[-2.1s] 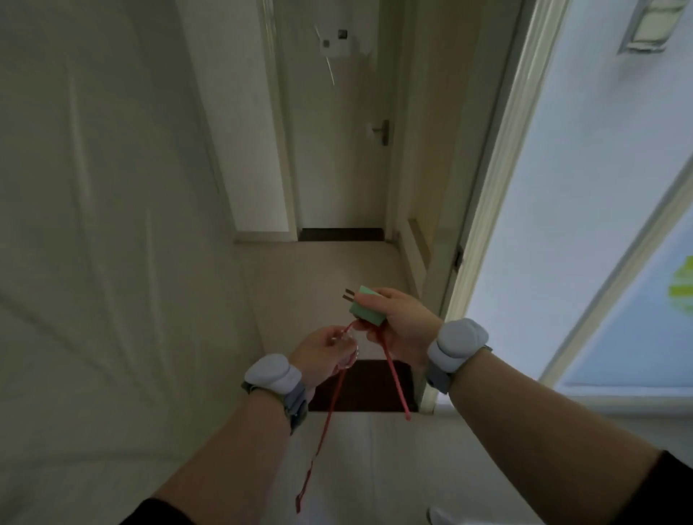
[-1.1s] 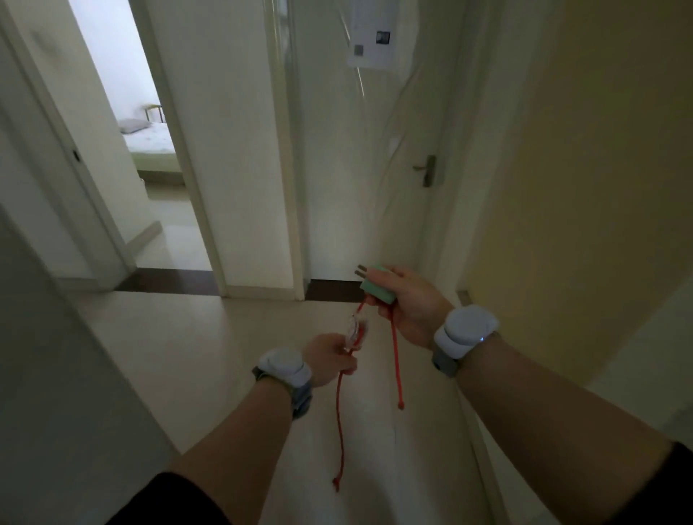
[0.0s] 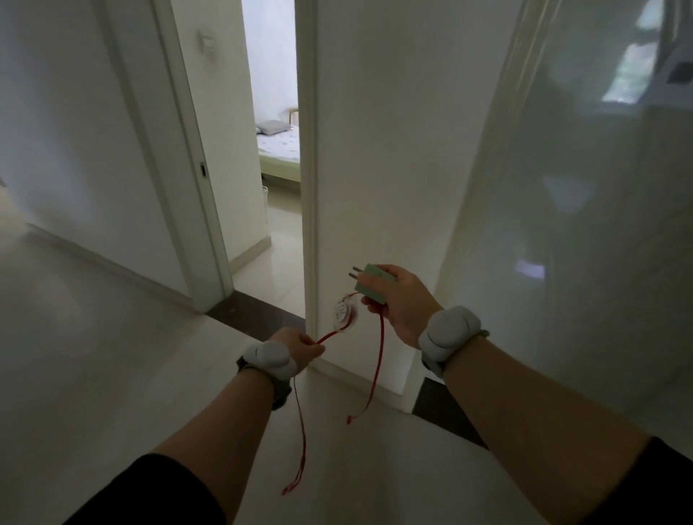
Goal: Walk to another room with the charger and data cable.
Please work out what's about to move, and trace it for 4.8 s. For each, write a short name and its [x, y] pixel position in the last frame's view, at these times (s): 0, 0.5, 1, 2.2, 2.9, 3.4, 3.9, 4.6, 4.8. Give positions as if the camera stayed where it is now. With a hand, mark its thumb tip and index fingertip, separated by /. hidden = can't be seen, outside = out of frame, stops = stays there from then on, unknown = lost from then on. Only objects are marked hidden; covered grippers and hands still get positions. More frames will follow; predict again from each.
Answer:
green charger: [374, 284] [274, 175] [260, 150] [306, 129] [347, 125] [368, 120] [394, 120] [409, 114] [414, 114]
red retractable data cable: [344, 314] [271, 195] [257, 169] [298, 138] [342, 132] [363, 127] [390, 126] [405, 118] [410, 118]
left hand: [323, 342]/[316, 353] [271, 222]/[269, 226] [262, 174]/[264, 173] [274, 141]/[276, 142] [322, 133]/[327, 132] [346, 129]/[347, 126] [376, 127]/[379, 124] [394, 116]/[395, 116] [400, 117]/[402, 116]
right hand: [357, 276]/[362, 271] [265, 171]/[269, 172] [253, 146]/[259, 147] [301, 126]/[307, 130] [344, 121]/[347, 124] [364, 119]/[367, 121] [391, 118]/[393, 121] [406, 113]/[408, 115] [412, 112]/[414, 115]

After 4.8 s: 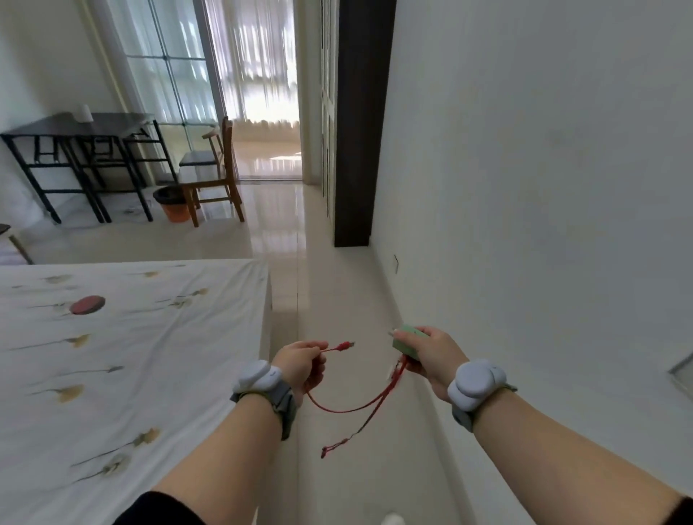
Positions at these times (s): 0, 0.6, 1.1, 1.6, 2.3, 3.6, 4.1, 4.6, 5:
green charger: [408, 340] [346, 215] [335, 170] [305, 140] [249, 128] [109, 123] [45, 120] [20, 127] [5, 138]
red retractable data cable: [395, 375] [346, 232] [334, 179] [307, 148] [250, 134] [113, 129] [51, 125] [23, 130] [7, 140]
left hand: [316, 352]/[328, 348] [301, 221]/[311, 233] [304, 168]/[306, 175] [283, 144]/[284, 146] [225, 132]/[226, 133] [81, 125]/[89, 128] [26, 121]/[35, 125] outside outside
right hand: [391, 331]/[398, 332] [336, 209]/[341, 213] [328, 165]/[332, 169] [301, 139]/[302, 142] [245, 127]/[247, 127] [104, 121]/[105, 123] [39, 118]/[41, 121] [12, 124]/[17, 128] outside/[1, 138]

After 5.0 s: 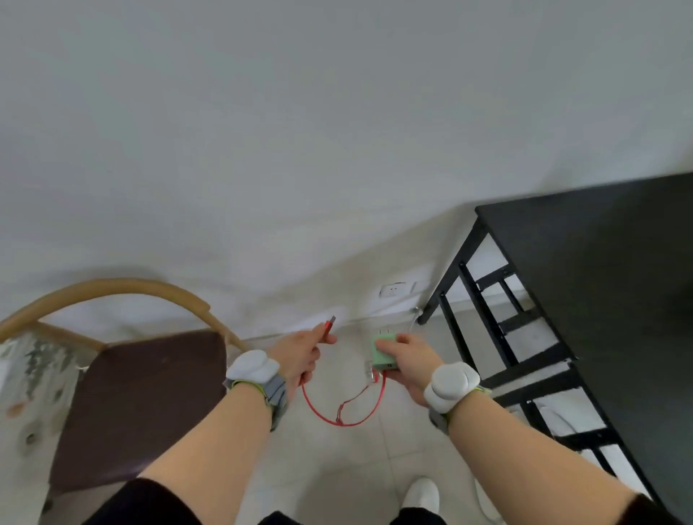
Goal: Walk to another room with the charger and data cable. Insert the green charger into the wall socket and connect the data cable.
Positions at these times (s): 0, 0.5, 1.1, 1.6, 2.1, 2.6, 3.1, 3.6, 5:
green charger: [384, 352] [375, 335] [374, 342] [388, 324] [387, 317] [388, 316] [385, 312] [386, 310] [395, 291]
red retractable data cable: [372, 375] [364, 338] [359, 348] [354, 350] [364, 352] stops
left hand: [321, 318]/[332, 338] [345, 319]/[352, 330] [359, 313]/[360, 321] [368, 324]/[369, 325] [378, 323]/[379, 326] [381, 322]/[381, 327] [378, 318]/[380, 323] [383, 323]/[386, 325] [375, 316]/[380, 315]
right hand: [375, 342]/[381, 338] [369, 327]/[376, 326] [373, 335]/[373, 336] [387, 320]/[385, 319] [389, 315]/[384, 314] [389, 316]/[385, 313] [384, 317]/[382, 310] [386, 313]/[380, 310] [396, 288]/[393, 297]

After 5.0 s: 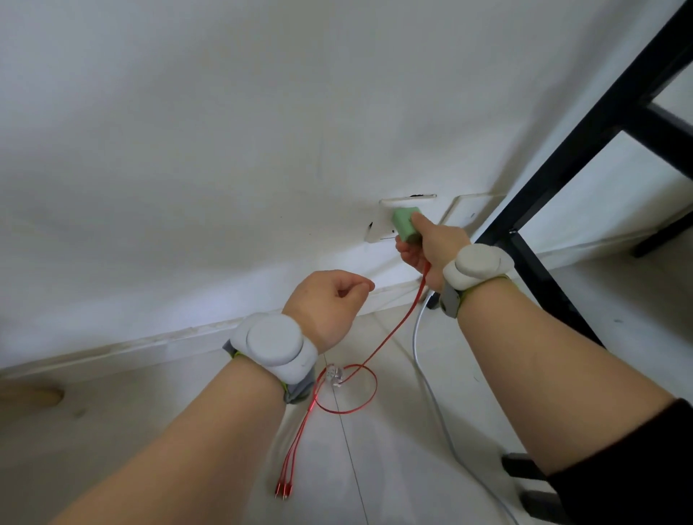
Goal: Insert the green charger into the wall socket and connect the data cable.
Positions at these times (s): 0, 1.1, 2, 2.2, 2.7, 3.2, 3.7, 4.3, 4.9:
red retractable data cable: [334, 375] [368, 336] [367, 328] [371, 325] [387, 317] [384, 312] [396, 304] [449, 296] [434, 277]
left hand: [363, 280]/[375, 281] [374, 315]/[361, 287] [336, 259]/[355, 287] [334, 257]/[355, 284] [335, 251]/[356, 276] [345, 259]/[364, 264] [372, 285]/[398, 300] [424, 305]/[449, 340] [418, 302]/[422, 291]
right hand: [412, 211]/[405, 234] [421, 249]/[402, 254] [357, 346]/[348, 362] [374, 339]/[362, 353] [398, 333]/[391, 349] [387, 332]/[373, 311] [383, 302]/[381, 320] [432, 293]/[431, 301] [440, 293]/[438, 272]

